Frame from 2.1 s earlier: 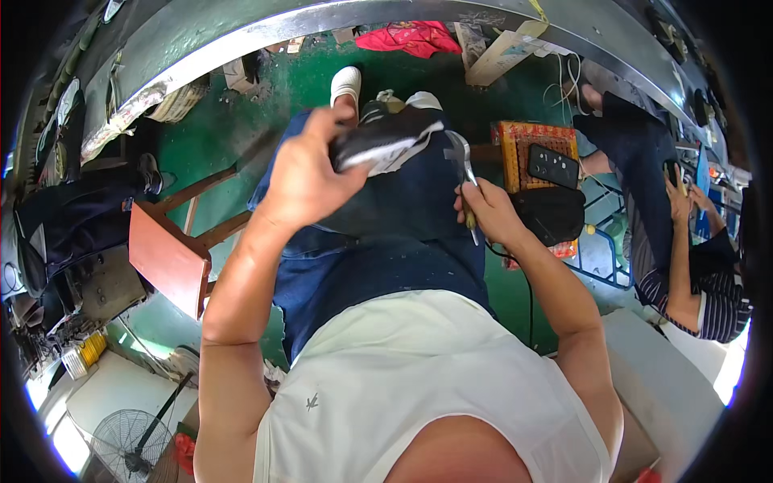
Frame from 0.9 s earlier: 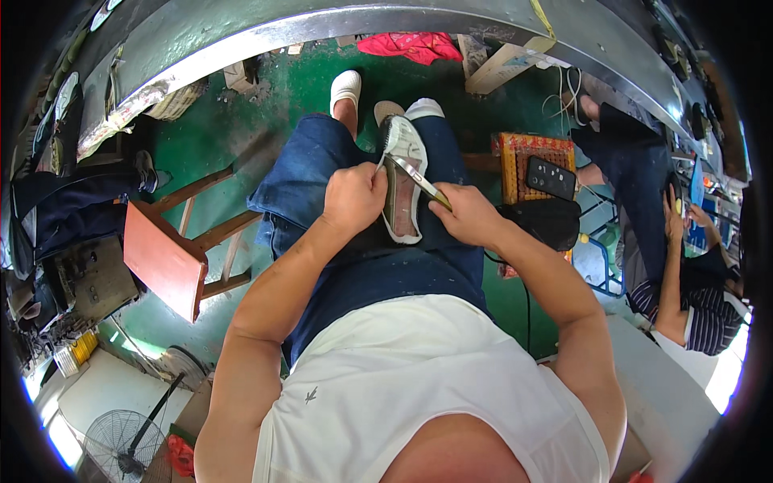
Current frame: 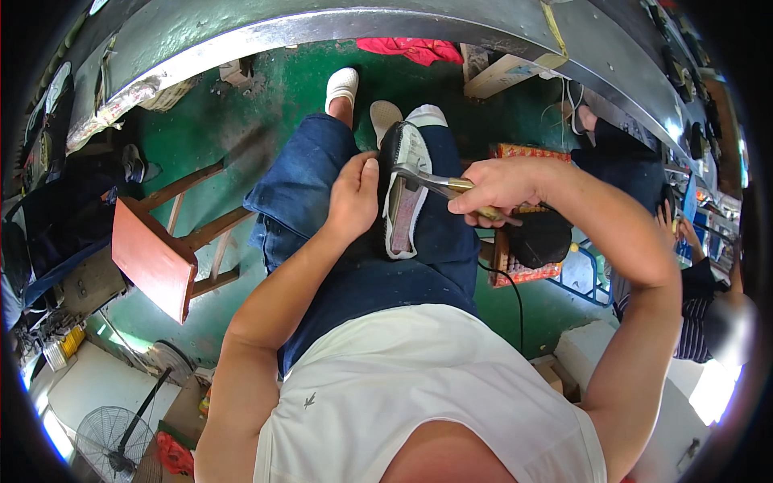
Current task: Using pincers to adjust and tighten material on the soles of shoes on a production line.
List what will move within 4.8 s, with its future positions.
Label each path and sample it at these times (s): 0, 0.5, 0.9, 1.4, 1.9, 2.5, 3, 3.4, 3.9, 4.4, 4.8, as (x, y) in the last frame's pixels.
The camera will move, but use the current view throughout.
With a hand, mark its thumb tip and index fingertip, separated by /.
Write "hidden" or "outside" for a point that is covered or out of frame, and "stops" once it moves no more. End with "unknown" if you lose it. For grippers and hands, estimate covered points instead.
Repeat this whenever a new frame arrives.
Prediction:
metal lasting pincers: (449, 186) (437, 179) (448, 184) (466, 187) (437, 164) (463, 180) (429, 209) (441, 199) (436, 234) (458, 225) (456, 203)
left hand: (376, 163)/(376, 165) (397, 192)/(388, 162) (415, 192)/(402, 154) (430, 184)/(408, 166) (423, 175)/(405, 165) (419, 177)/(411, 168) (420, 184)/(412, 168) (417, 183)/(401, 165) (413, 201)/(390, 160) (405, 226)/(369, 171) (401, 222)/(367, 155)
right hand: (456, 214)/(473, 223) (456, 179)/(455, 166) (460, 186)/(458, 171) (475, 202)/(481, 199) (447, 178)/(461, 186) (471, 209)/(472, 210) (463, 221)/(465, 205) (462, 199)/(453, 183) (468, 239)/(466, 222) (467, 249)/(477, 244) (459, 229)/(464, 230)

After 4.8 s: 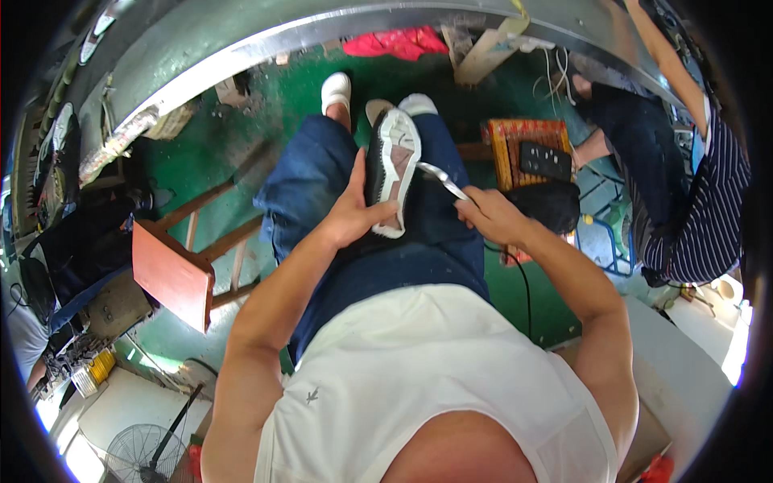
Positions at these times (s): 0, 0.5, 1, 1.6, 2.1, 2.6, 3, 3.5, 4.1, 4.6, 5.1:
metal lasting pincers: (451, 186) (437, 114) outside outside outside outside outside (439, 50) (370, 102) (391, 112) (387, 153)
black loafer on a last: (391, 171) (298, 21) outside outside outside outside outside outside hidden hidden hidden
black loafer on a last: hidden hidden outside outside outside outside (190, 23) (215, 25) (368, 171) stops
black loafer on a last: hidden hidden outside outside outside outside (153, 34) (154, 49) stops
left hand: (397, 209)/(358, 152) (260, 26)/(323, 11) outside outside outside outside (167, 86)/(147, 53) outside (361, 138)/(357, 106) (361, 135)/(347, 107) (351, 133)/(337, 118)
right hand: (456, 210)/(464, 212) (456, 143)/(469, 123) outside (448, 2)/outside (445, 18)/outside (436, 4)/outside (415, 4)/outside (451, 92)/(460, 72) (364, 156)/(393, 119) (404, 143)/(407, 140) (399, 177)/(404, 179)

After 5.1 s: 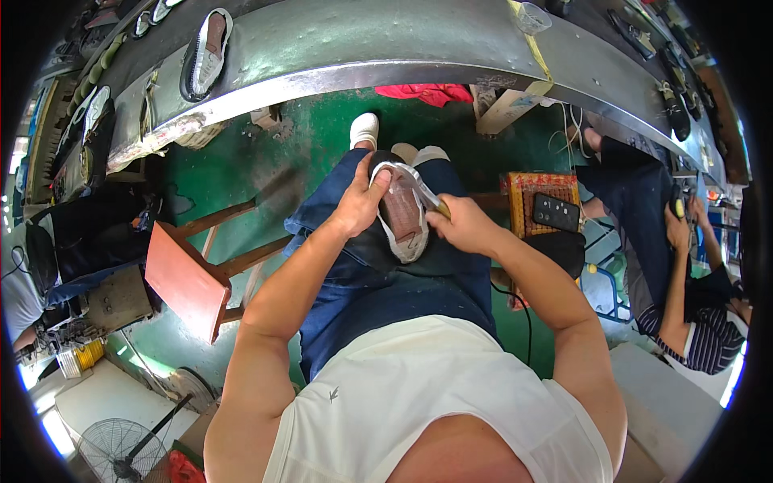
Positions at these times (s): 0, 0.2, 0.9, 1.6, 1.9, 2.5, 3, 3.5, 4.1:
metal lasting pincers: (426, 194) (422, 192) (440, 270) (440, 270) (440, 270) (440, 270) (451, 270) (444, 242) (431, 252)
black loafer on a last: (400, 206) (396, 205) (419, 228) (418, 224) (415, 216) (405, 183) (403, 180) (417, 223) (420, 222)
left hand: (387, 171)/(372, 155) (380, 169)/(369, 151) (404, 205)/(410, 179) (393, 172)/(420, 195) (388, 162)/(417, 181) (397, 212)/(392, 162) (411, 178)/(391, 148) (400, 238)/(411, 214) (411, 266)/(395, 216)
right hand: (426, 217)/(430, 219) (428, 209)/(435, 204) (433, 209)/(413, 227) (432, 225)/(436, 238) (419, 246)/(409, 188) (417, 201)/(406, 149) (476, 293)/(469, 263) (450, 262)/(456, 257) (467, 256)/(465, 244)

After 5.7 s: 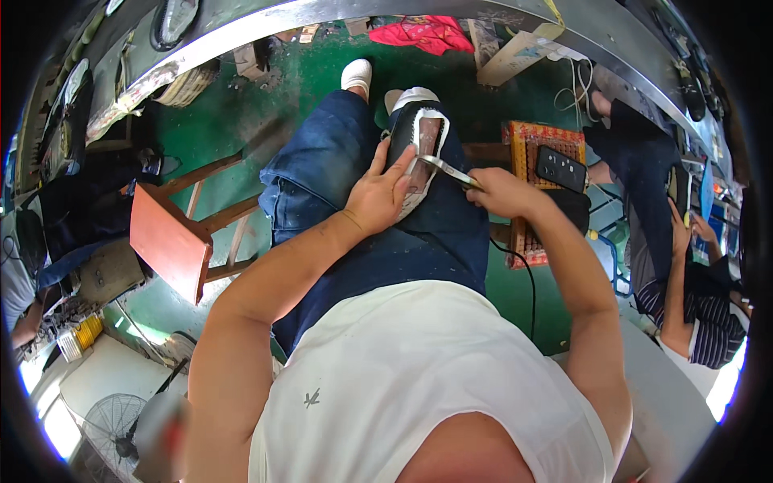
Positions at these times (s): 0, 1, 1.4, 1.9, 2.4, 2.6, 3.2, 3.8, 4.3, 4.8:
metal lasting pincers: (454, 173) (467, 167) (488, 164) (447, 191) (446, 178) (450, 174) (429, 183) (433, 141) (430, 204) (433, 202)
black loafer on a last: (415, 161) (413, 161) (396, 156) (411, 176) (416, 167) (422, 168) (406, 164) (416, 168) (410, 166) (409, 166)
left hand: (406, 179)/(411, 146) (397, 203)/(381, 147) (425, 100)/(409, 93) (397, 168)/(392, 161) (397, 165)/(397, 162) (407, 167)/(402, 165) (399, 150)/(386, 132) (417, 153)/(399, 137) (419, 154)/(410, 145) (417, 156)/(411, 145)
right hand: (471, 191)/(475, 184) (464, 186)/(467, 201) (480, 183)/(471, 184) (455, 223)/(461, 225) (459, 208)/(461, 200) (467, 203)/(477, 198) (425, 206)/(430, 209) (442, 160)/(460, 174) (448, 223)/(453, 207) (448, 219)/(463, 206)

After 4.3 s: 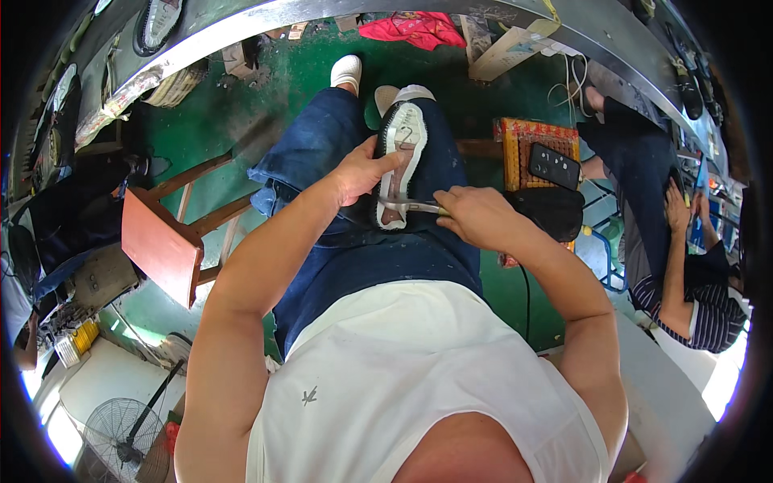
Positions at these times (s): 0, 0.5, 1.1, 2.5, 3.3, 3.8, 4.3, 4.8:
metal lasting pincers: (419, 206) (422, 204) (440, 134) outside (416, 169) (399, 133) (478, 118) (433, 106)
black loafer on a last: (399, 165) (397, 165) (408, 164) outside hidden hidden hidden hidden
black loafer on a last: (158, 21) (158, 21) (158, 21) (162, 29) (366, 148) (368, 149) (387, 146) (386, 150)
left hand: (407, 154)/(398, 144) (405, 156)/(399, 144) (400, 194)/(377, 151) outside (360, 117)/(357, 87) (361, 114)/(361, 88) (385, 174)/(373, 109) (386, 183)/(380, 113)
right hand: (438, 223)/(443, 208) (438, 220)/(453, 206) (445, 158)/(454, 179) outside (415, 190)/(410, 194) (402, 153)/(411, 150) (439, 146)/(439, 128) (405, 171)/(415, 128)

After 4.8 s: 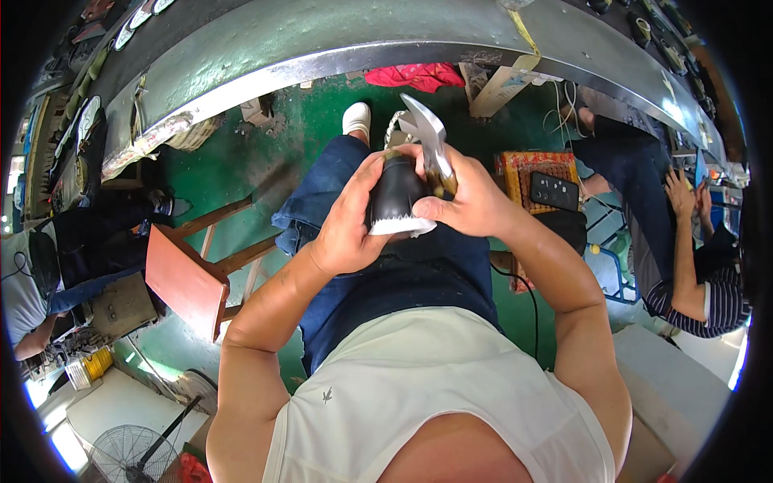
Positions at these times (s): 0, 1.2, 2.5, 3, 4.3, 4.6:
metal lasting pincers: (435, 151) (456, 179) (426, 196) (454, 172) (475, 193) (468, 206)
black loafer on a last: (399, 191) (411, 199) (409, 190) (409, 188) (381, 174) (402, 209)
left hand: (401, 220)/(391, 161) (400, 229)/(403, 190) (379, 196)/(379, 183) (402, 204)/(404, 174) (370, 183)/(350, 133) (416, 186)/(405, 163)
right hand: (415, 208)/(422, 171) (441, 204)/(445, 195) (443, 212)/(444, 198) (457, 193)/(466, 199) (472, 198)/(467, 209) (466, 226)/(466, 225)

